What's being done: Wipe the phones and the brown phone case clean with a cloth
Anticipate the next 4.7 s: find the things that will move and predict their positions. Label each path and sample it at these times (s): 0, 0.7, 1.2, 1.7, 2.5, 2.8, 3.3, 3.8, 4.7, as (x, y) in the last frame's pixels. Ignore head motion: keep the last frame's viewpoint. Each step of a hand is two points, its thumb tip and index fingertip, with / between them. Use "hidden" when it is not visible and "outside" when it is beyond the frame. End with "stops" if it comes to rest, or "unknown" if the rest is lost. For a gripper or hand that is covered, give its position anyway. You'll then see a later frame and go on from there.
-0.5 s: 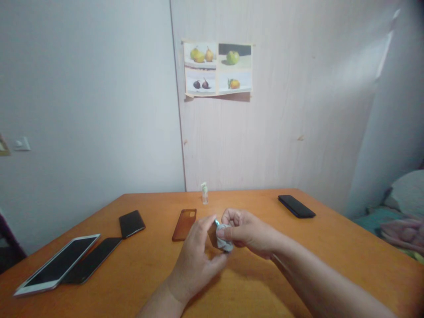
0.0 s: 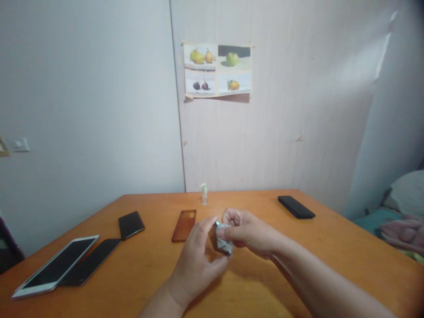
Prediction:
small white cloth: (224, 238) (224, 245) (221, 245) (221, 238) (222, 235) (221, 232) (223, 228) (221, 235) (226, 237)
left hand: (220, 251)/(217, 220) (220, 248)/(212, 218) (219, 250)/(211, 218) (226, 253)/(215, 220) (227, 251)/(214, 221) (228, 253)/(216, 221) (229, 254)/(216, 221) (229, 252)/(216, 222) (227, 250)/(213, 221)
right hand: (219, 233)/(228, 229) (218, 243)/(226, 236) (217, 241)/(225, 236) (220, 231)/(226, 229) (218, 227)/(225, 228) (218, 223)/(225, 225) (217, 223)/(227, 226) (220, 229)/(226, 231) (222, 235)/(228, 233)

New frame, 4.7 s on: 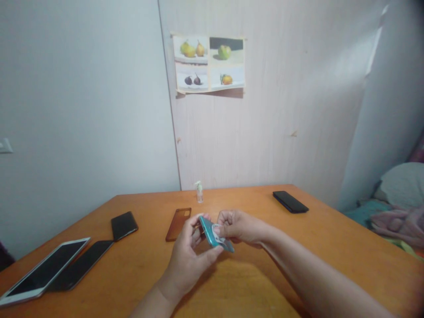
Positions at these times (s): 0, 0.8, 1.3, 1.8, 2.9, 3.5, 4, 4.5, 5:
teal smartphone: (213, 236) (213, 236) (214, 235) (214, 236) (204, 228) (202, 226) (201, 226) (208, 232) (206, 230)
left hand: (219, 247)/(205, 219) (218, 247)/(204, 220) (216, 245)/(202, 219) (217, 246)/(203, 220) (199, 222)/(190, 215) (196, 221)/(188, 214) (195, 220)/(187, 215) (202, 224)/(193, 218) (198, 221)/(191, 218)
right hand: (213, 232)/(221, 230) (215, 235)/(221, 232) (215, 238)/(221, 233) (216, 236)/(221, 232) (213, 239)/(221, 234) stops

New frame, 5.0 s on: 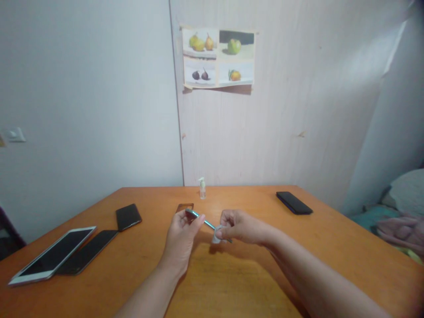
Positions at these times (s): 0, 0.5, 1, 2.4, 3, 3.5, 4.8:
teal smartphone: (209, 225) (214, 230) (212, 227) (208, 236) (214, 241) (231, 243) (235, 250)
small white cloth: (217, 235) (216, 235) (217, 236) (232, 224) (251, 219) (252, 218) (239, 229)
left hand: (201, 216)/(194, 213) (207, 220)/(199, 214) (204, 218)/(197, 213) (205, 218)/(199, 220) (220, 240)/(208, 219) (221, 250)/(214, 230) (228, 263)/(220, 239)
right hand: (218, 237)/(225, 231) (216, 237)/(224, 231) (217, 238)/(225, 232) (230, 221)/(234, 222) (251, 214)/(257, 222) (254, 213)/(257, 220) (240, 232)/(240, 234)

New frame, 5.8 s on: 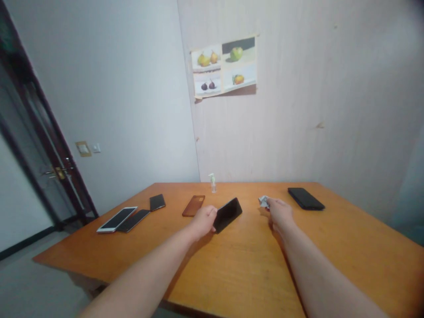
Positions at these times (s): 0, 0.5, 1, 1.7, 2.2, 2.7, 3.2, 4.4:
teal smartphone: (227, 216) (246, 209) (257, 214) stops
small white cloth: (264, 202) (265, 199) (263, 201) (259, 202) (258, 203) (239, 215) (229, 221) (226, 226)
brown phone case: (193, 206) (193, 206) (193, 206) (193, 206) (212, 210) (219, 233) (219, 236) (217, 237)
left hand: (219, 210)/(218, 220) (237, 207)/(239, 211) (248, 215)/(249, 221) (197, 214)/(190, 215) (205, 222)/(200, 217) (216, 256)/(207, 223) (216, 255)/(208, 223) (217, 256)/(208, 220)
right hand: (266, 199)/(265, 203) (268, 197)/(267, 201) (266, 199)/(265, 203) (262, 200)/(260, 204) (261, 199)/(259, 204) (241, 211)/(241, 213) (232, 223)/(234, 227) (229, 227)/(227, 230)

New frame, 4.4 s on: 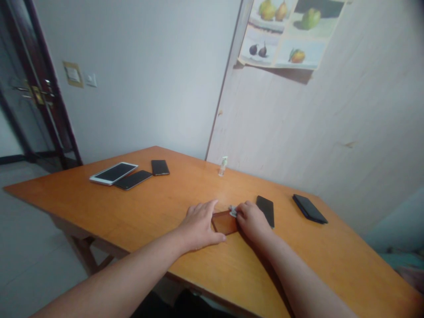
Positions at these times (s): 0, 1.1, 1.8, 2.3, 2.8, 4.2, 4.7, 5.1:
small white cloth: (233, 212) (226, 220) (233, 218) (238, 214) (240, 205) (241, 206) (238, 204) (250, 201)
left hand: (224, 239)/(219, 202) (224, 238)/(219, 204) (226, 236)/(221, 211) (233, 213)/(237, 207) (238, 202)/(235, 198) (242, 209)/(241, 198) (240, 208)/(237, 205) (232, 208)/(231, 202)
right hand: (237, 214)/(234, 216) (237, 226)/(233, 229) (240, 216)/(239, 215) (243, 208)/(245, 208) (247, 201)/(244, 205) (247, 202)/(246, 208) (244, 203)/(240, 208) (250, 200)/(251, 205)

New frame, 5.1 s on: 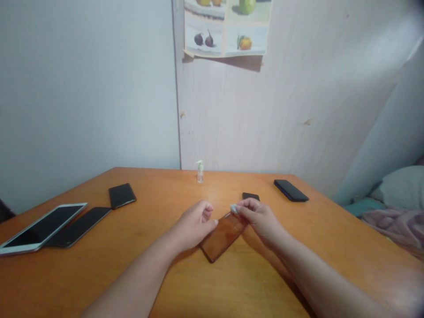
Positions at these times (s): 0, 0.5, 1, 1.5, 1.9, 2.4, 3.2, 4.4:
small white cloth: (235, 208) (210, 236) (213, 233) (218, 238) (214, 247) (226, 246) (246, 215) (228, 209)
brown phone case: (223, 236) (222, 236) (220, 237) (219, 237) (220, 236) (220, 242) (224, 237) (224, 216)
left hand: (218, 223)/(215, 215) (200, 236)/(204, 238) (200, 237)/(205, 236) (200, 238)/(204, 237) (200, 237)/(204, 236) (199, 238)/(204, 237) (211, 236)/(210, 234) (217, 217)/(214, 222)
right hand: (234, 208)/(238, 212) (212, 239)/(209, 238) (219, 231)/(218, 233) (225, 234)/(225, 237) (223, 245)/(221, 249) (236, 244)/(231, 247) (250, 215)/(251, 218) (238, 209)/(234, 210)

